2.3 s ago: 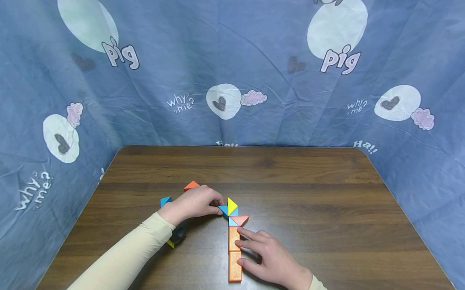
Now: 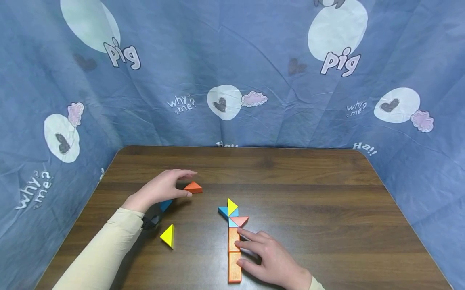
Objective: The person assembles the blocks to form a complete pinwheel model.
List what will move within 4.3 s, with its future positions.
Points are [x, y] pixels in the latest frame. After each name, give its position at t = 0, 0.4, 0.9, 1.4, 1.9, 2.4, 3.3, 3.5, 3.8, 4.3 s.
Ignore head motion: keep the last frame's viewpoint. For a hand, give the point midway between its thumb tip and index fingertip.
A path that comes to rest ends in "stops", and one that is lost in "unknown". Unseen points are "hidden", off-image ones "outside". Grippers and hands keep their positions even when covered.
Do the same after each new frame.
red triangular block: [193, 188] [193, 188] [193, 188] [193, 188] [193, 188] [194, 188] [195, 189] [199, 195] [202, 205] [206, 215]
left hand: [188, 184] [185, 186] [182, 186] [183, 186] [185, 187] [185, 188] [187, 190] [190, 197] [194, 205] [197, 216]

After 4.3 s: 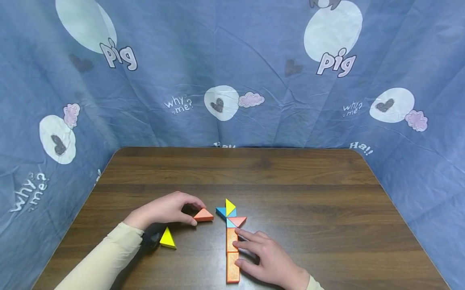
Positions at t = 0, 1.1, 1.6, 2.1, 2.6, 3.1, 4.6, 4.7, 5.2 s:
red triangular block: [203, 215] [206, 218] [209, 218] [210, 217] [210, 217] [210, 217] [217, 215] stops
left hand: [195, 216] [198, 220] [200, 218] [196, 210] [201, 212] [201, 217] [207, 216] stops

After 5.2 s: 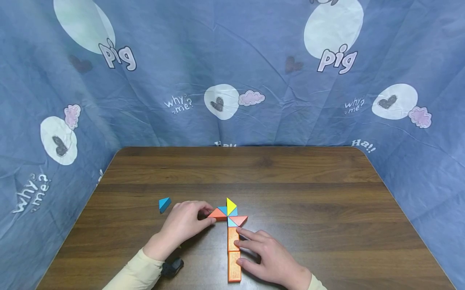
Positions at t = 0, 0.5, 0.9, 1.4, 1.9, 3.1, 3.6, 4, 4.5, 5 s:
blue triangular block: [164, 204] [164, 204] [164, 204] [164, 204] [165, 203] [171, 199] [192, 207] [205, 214] [213, 222] [217, 226]
left hand: [208, 215] [184, 201] [159, 198] [155, 202] [157, 203] [163, 201] [185, 209] [198, 216] [206, 223] [209, 226]

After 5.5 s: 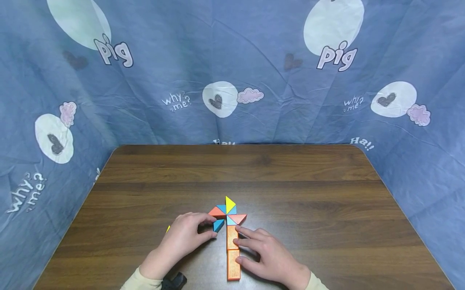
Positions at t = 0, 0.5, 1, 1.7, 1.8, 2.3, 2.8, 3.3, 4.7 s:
yellow triangular block: [169, 228] [169, 228] [169, 228] [169, 228] [169, 228] [169, 228] [169, 228] [169, 228] [173, 237]
left hand: [209, 226] [211, 225] [211, 225] [210, 230] [210, 230] [210, 228] [210, 227] [210, 228] [167, 236]

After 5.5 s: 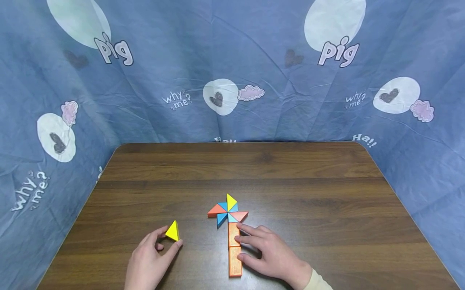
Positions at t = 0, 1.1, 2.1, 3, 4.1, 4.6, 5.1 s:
yellow triangular block: [173, 231] [207, 232] [221, 228] [222, 229] [223, 227] stops
left hand: [169, 233] [200, 237] [215, 233] stops

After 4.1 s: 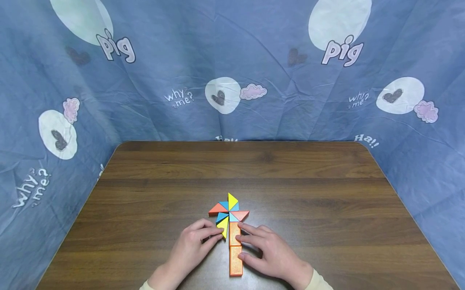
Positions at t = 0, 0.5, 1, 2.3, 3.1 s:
left hand: [216, 233] [216, 231] [217, 229] [217, 227] [207, 225]

